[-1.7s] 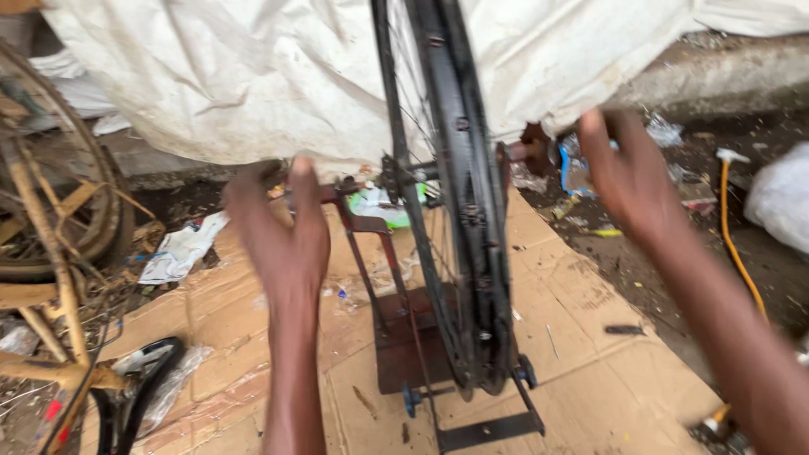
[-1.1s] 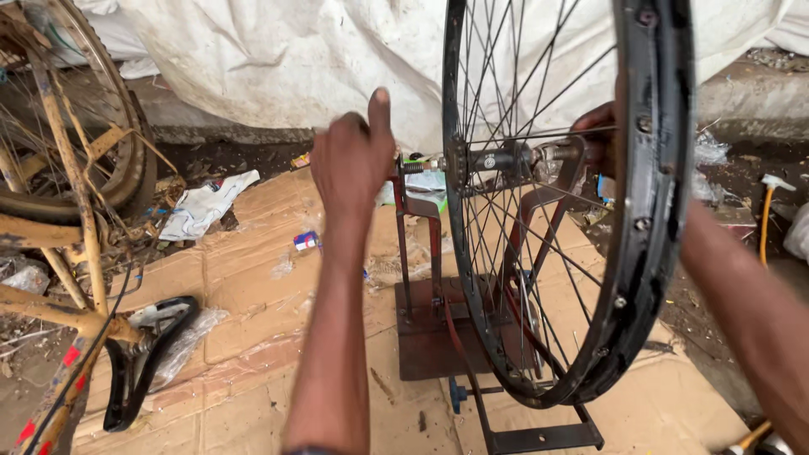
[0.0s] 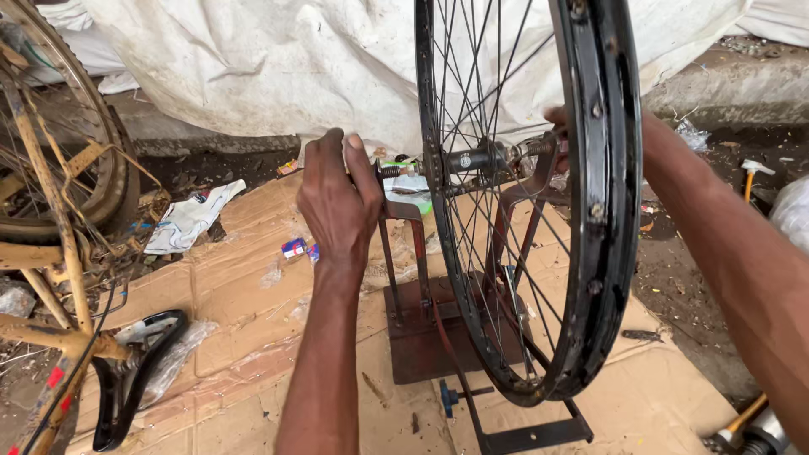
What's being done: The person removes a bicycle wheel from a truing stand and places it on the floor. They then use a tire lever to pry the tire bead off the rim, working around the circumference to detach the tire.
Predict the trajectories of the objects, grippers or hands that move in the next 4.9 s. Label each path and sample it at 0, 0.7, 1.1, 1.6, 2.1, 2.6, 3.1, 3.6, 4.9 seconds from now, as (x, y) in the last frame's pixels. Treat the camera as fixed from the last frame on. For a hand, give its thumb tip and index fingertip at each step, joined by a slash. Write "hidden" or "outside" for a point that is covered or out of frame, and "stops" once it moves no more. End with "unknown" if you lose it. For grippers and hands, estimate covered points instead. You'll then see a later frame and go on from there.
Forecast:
black spoked wheel without tire: (518, 171) (518, 171) (510, 167) (504, 160) (529, 169) (531, 170) (531, 163) (547, 182) (399, 99)
left hand: (345, 124)/(347, 136) (444, 86)/(421, 110) (473, 132)/(452, 141) (461, 159)/(441, 146) (464, 174)/(448, 158) (466, 174)/(445, 162) (465, 168)/(446, 151) (485, 165)/(457, 154) (353, 86)/(344, 107)
right hand: (560, 102)/(558, 118) (642, 105)/(628, 113) (576, 222)/(607, 179) (569, 209)/(622, 152) (593, 173)/(601, 130) (629, 111)/(634, 77) (634, 55)/outside (632, 163)/(652, 136) (493, 273)/(544, 165)

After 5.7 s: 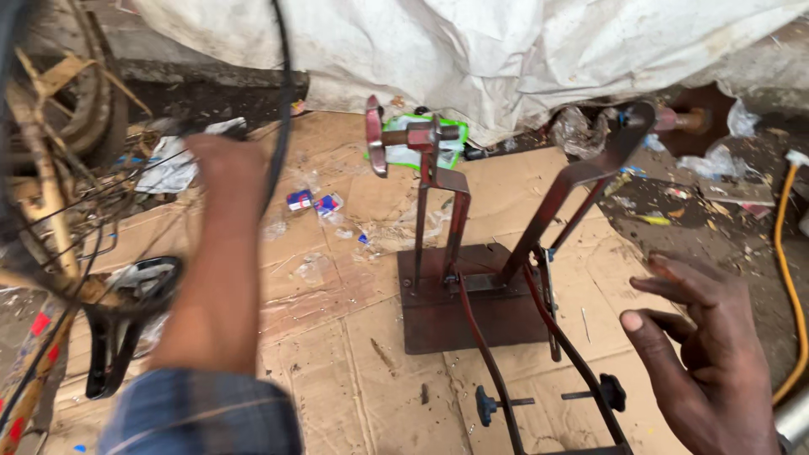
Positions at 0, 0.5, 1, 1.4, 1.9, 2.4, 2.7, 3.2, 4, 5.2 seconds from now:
black spoked wheel without tire: (133, 139) (115, 220) (246, 240) stops
dark red metal truing stand: (480, 272) (480, 272) (480, 272) (500, 258) (737, 261) outside outside stops
left hand: (225, 144)/(215, 150) (181, 200)/(148, 195) (318, 137)/(287, 102) (483, 207)/(441, 185) (688, 184)/(690, 134) (447, 206)/(445, 199) (403, 224)/(404, 212) (408, 236)/(408, 218) (627, 209)/(602, 200) (566, 247)/(571, 271)
right hand: (631, 324)/(658, 274) (650, 390)/(657, 357) (582, 207)/(606, 173) (569, 193)/(591, 184) outside outside outside outside outside outside

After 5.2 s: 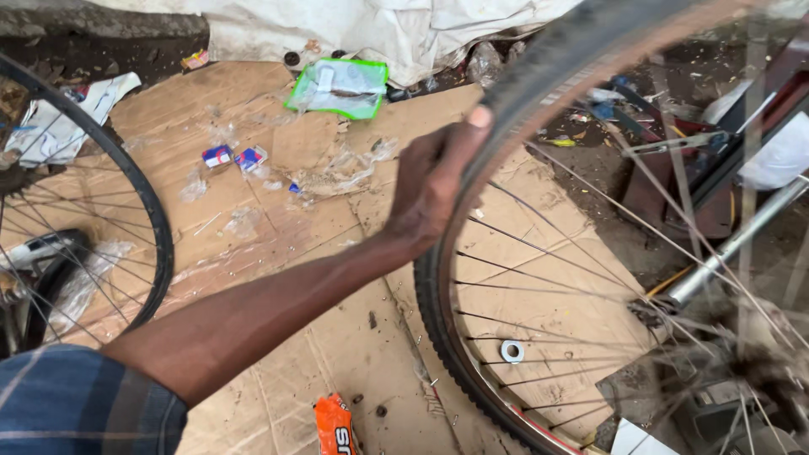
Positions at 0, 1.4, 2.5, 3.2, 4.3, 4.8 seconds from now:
rusty wheel with tire: (683, 278) (400, 195) (420, 208) (393, 200) (385, 201) (378, 214)
left hand: (469, 133)/(482, 167) (219, 191)/(224, 221) (245, 237)/(219, 248) (268, 287)/(204, 300) (263, 333)/(251, 319) (271, 307)/(267, 307)
right hand: (752, 374)/(777, 357) (550, 260)/(573, 258) (345, 210)/(342, 203) (269, 275)/(288, 293) (296, 295)/(293, 297) (298, 287)/(291, 286)

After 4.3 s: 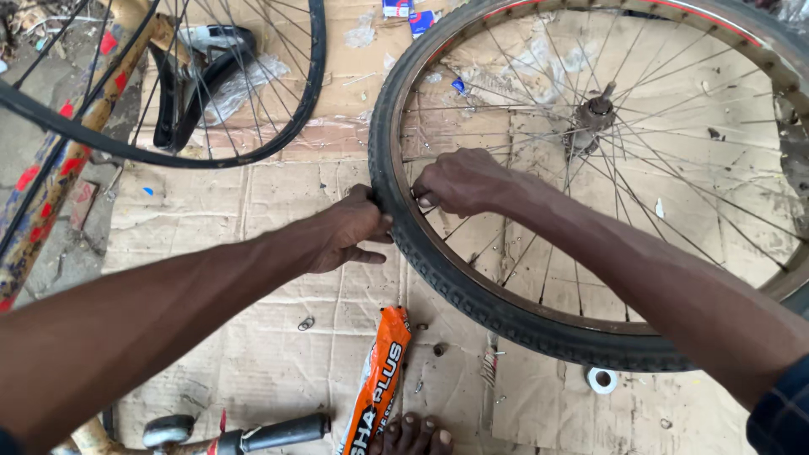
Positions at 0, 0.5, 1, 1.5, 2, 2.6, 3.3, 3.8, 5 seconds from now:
rusty wheel with tire: (597, 145) (574, 156) (563, 184) (566, 185) (561, 187) (554, 196) (535, 243) (553, 203) (589, 149)
left hand: (392, 219)/(384, 197) (406, 195)/(399, 192) (394, 194)/(394, 195) (405, 192)/(405, 198) (399, 201)/(401, 188) (393, 195)/(407, 201) (396, 198)/(413, 202) (398, 201)/(388, 205) (387, 203)/(387, 212)
right hand: (435, 197)/(430, 197) (440, 190)/(432, 184) (425, 178)/(425, 176) (426, 183)/(429, 195) (426, 178)/(432, 191) (430, 182)/(433, 193) (431, 190)/(445, 202) (420, 191)/(425, 206) (418, 207)/(427, 216)

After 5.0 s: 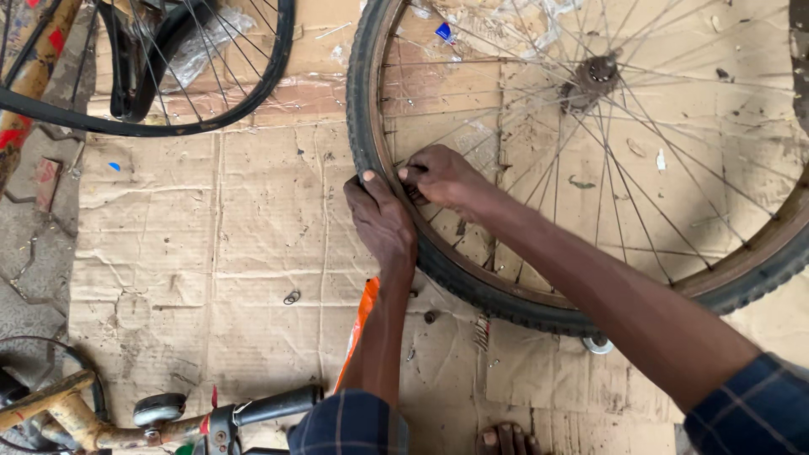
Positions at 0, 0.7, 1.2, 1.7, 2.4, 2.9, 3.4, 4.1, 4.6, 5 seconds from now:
rusty wheel with tire: (588, 107) (590, 99) (589, 106) (572, 101) (566, 108) (562, 121) (491, 169) (574, 97) stops
small metal valve piece: hidden (409, 178) (410, 182) (402, 174) (402, 168) (425, 156) (635, 333) (674, 400) (701, 445) hidden
left hand: (368, 174)/(370, 183) (357, 178)/(370, 179) (360, 179)/(370, 179) (348, 178)/(366, 177) (352, 169)/(365, 168) (355, 168)/(371, 171) (411, 169)/(375, 142) (582, 223)/(545, 191) (584, 217)/(549, 171) (572, 162)/(516, 121)
right hand: (403, 177)/(414, 185) (403, 184)/(399, 181) (404, 176)/(410, 186) (401, 167)/(406, 181) (399, 168)/(397, 170) (432, 156)/(424, 158) (637, 344)/(636, 331) outside outside (512, 437)/(508, 402)

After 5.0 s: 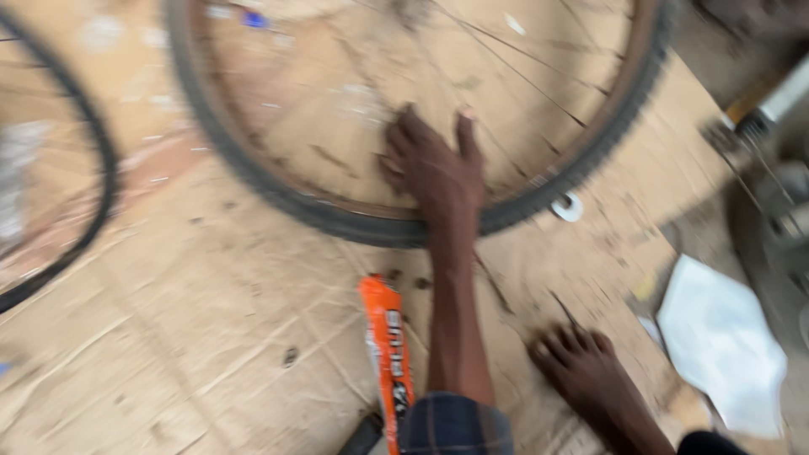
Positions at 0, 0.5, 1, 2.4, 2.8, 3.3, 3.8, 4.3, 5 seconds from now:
rusty wheel with tire: (415, 63) (415, 63) (415, 63) (415, 63) (415, 63) (415, 63) (459, 69) outside (399, 18)
flat metal tire lever: (540, 394) (363, 180) (303, 296) (278, 276) (237, 238) (317, 225) (506, 171) outside (374, 209)
green-handled screwdriver with yellow shaft: hidden hidden hidden hidden (324, 230) (374, 195) (485, 119) (631, 20) (471, 287)
right hand: (557, 372)/(538, 344) (507, 215)/(489, 185) (435, 248)/(421, 235) (448, 241)/(429, 235) (419, 227)/(410, 218) (401, 230)/(402, 215) (566, 228)/(567, 207) (598, 80)/(627, 59) (505, 232)/(498, 198)

